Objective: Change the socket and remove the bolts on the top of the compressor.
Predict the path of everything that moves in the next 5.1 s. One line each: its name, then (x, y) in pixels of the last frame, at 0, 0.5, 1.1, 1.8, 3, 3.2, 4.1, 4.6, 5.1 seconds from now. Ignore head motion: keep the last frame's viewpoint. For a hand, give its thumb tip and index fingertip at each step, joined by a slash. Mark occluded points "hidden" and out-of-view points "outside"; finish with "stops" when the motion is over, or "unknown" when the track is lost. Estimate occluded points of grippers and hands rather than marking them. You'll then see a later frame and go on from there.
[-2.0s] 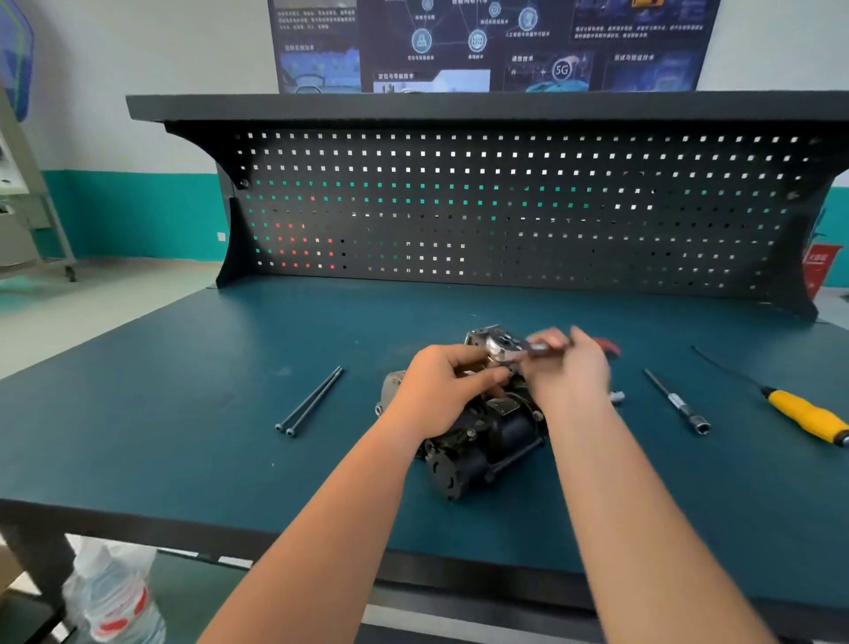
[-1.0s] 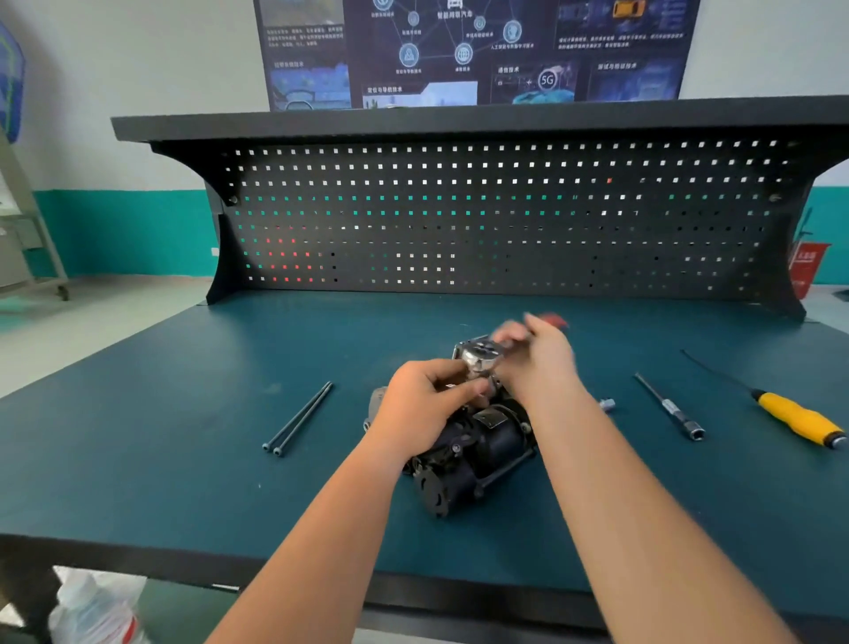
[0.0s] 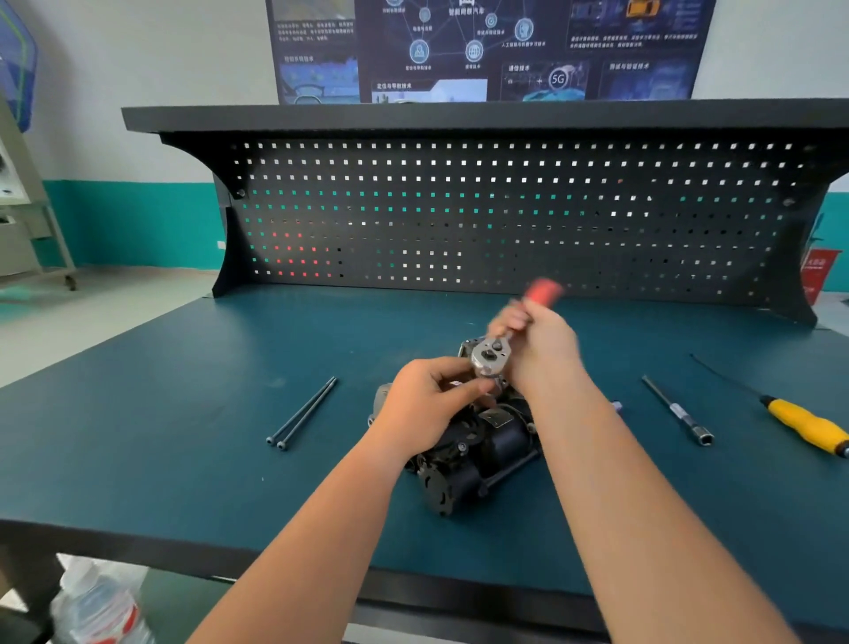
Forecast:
red-handled ratchet wrench: (515, 325) (485, 318) (577, 400) (448, 319) (451, 321) (523, 337) (473, 322) (588, 393) (465, 323)
right hand: (510, 300)/(516, 306) (455, 285)/(465, 299) (592, 380)/(582, 384) (416, 302)/(424, 307) (418, 305)/(423, 305) (512, 318)/(522, 325) (449, 302)/(463, 302) (582, 370)/(581, 370) (440, 309)/(453, 312)

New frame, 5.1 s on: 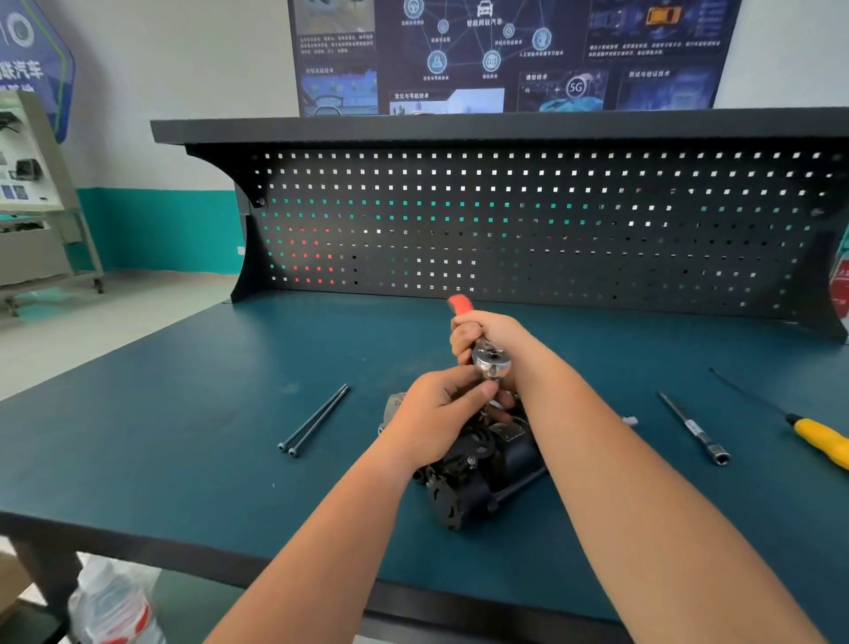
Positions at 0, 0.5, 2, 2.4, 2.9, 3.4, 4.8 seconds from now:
red-handled ratchet wrench: (476, 335) (601, 432) (494, 337) (597, 454) (488, 329) (593, 415) (601, 395)
left hand: (490, 382)/(510, 390) (504, 393)/(515, 392) (495, 388)/(511, 392) (503, 392)/(516, 391) (500, 384)/(523, 372) (504, 389)/(516, 392) (500, 391)/(507, 384)
right hand: (452, 320)/(464, 323) (597, 420)/(597, 415) (474, 328)/(484, 325) (624, 441)/(598, 430) (469, 297)/(472, 312) (605, 401)/(592, 399) (592, 381)/(594, 380)

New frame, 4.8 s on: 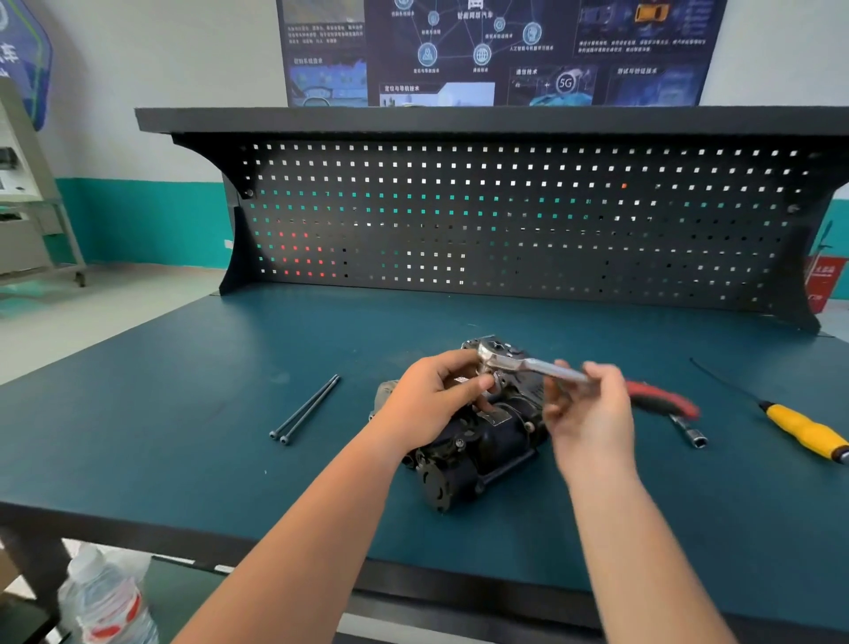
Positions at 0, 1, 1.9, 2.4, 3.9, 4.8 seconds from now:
red-handled ratchet wrench: (584, 380) (581, 419) (729, 478) (723, 489) (702, 486) (702, 486)
left hand: (487, 377)/(494, 371) (496, 386)/(501, 349) (643, 499)/(641, 469) (621, 486)/(624, 458) (316, 432)/(311, 392) (305, 418)/(311, 398)
right hand: (576, 367)/(577, 366) (593, 412)/(582, 412) (713, 458)/(715, 468) (645, 437)/(653, 462) (331, 403)/(326, 395) (321, 485)/(322, 444)

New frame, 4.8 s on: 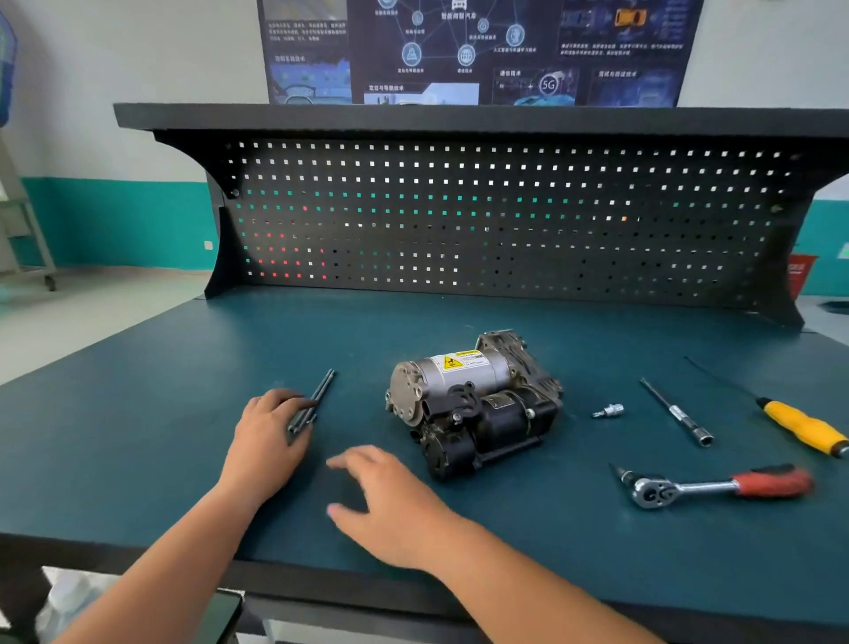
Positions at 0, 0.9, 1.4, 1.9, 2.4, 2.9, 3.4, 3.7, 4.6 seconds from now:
red-handled ratchet wrench: (719, 486) (734, 490) (742, 529) (691, 535) (603, 458) (565, 446) (566, 445) (572, 438) (526, 351)
left hand: (305, 427)/(310, 406) (659, 507)/(640, 471) (608, 471)/(623, 478) (522, 438)/(559, 442) (475, 403)/(476, 379) (458, 427)/(458, 404) (456, 428)/(453, 390) (466, 424)/(458, 384) (479, 408)/(476, 391)
right hand: (328, 500)/(326, 455) (732, 546)/(708, 534) (682, 498)/(648, 497) (564, 470)/(530, 457) (538, 401)/(524, 408) (518, 393)/(500, 398) (513, 387)/(501, 394) (502, 387)/(489, 391) (479, 367)/(472, 377)

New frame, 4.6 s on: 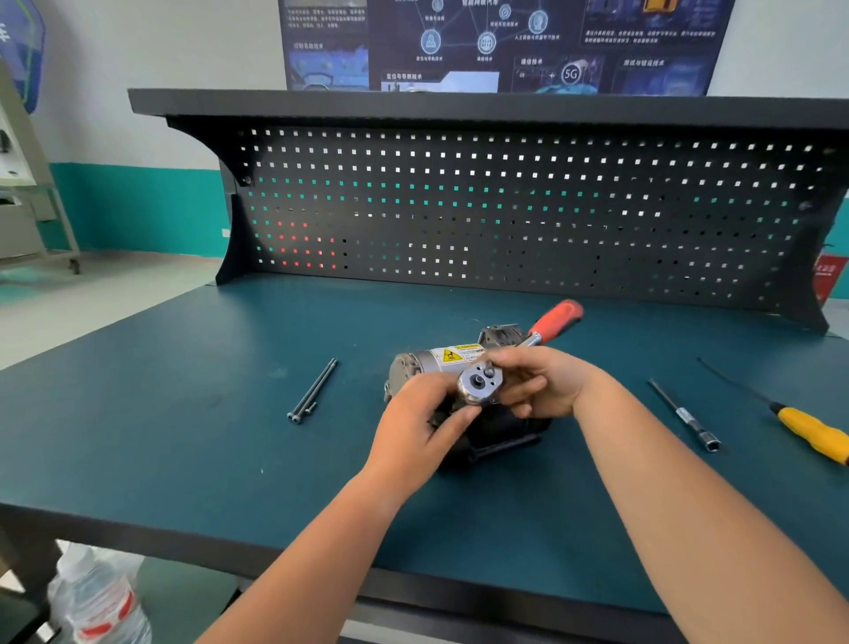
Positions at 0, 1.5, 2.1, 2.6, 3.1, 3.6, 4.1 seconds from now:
red-handled ratchet wrench: (521, 347) (443, 324) (504, 338) (450, 320) (521, 342) (383, 342) (552, 422)
left hand: (474, 403)/(472, 385) (471, 396)/(460, 402) (478, 410)/(481, 385) (465, 396)/(457, 402) (465, 395)/(464, 390) (453, 397)/(459, 406) (473, 399)/(481, 384)
right hand: (475, 361)/(468, 371) (418, 283)/(408, 294) (494, 286)/(495, 300) (421, 287)/(426, 293) (528, 315)/(534, 322) (344, 336)/(341, 341) (555, 401)/(565, 403)

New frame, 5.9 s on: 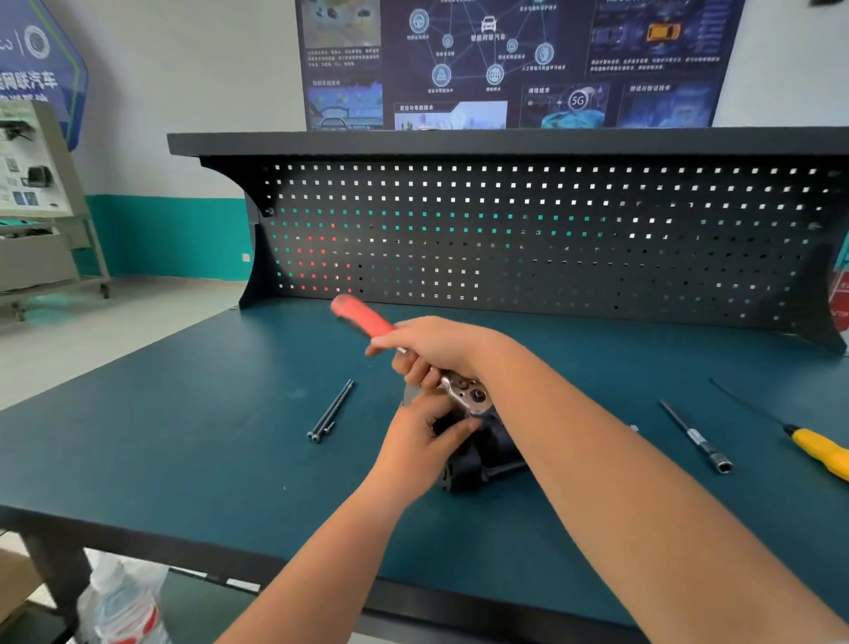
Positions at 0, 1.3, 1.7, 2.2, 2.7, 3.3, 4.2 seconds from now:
red-handled ratchet wrench: (411, 356) (413, 358) (556, 412) (456, 344) (531, 377) (464, 343) (549, 390)
left hand: (472, 417)/(470, 412) (471, 416)/(470, 416) (486, 412)/(487, 397) (481, 407)/(490, 398) (480, 409)/(476, 416) (479, 414)/(500, 402) (483, 426)/(490, 402)
right hand: (371, 344)/(370, 355) (378, 332)/(370, 354) (549, 395)/(561, 395) (431, 340)/(433, 340) (521, 359)/(536, 359) (449, 338)/(441, 335) (541, 366)/(554, 372)

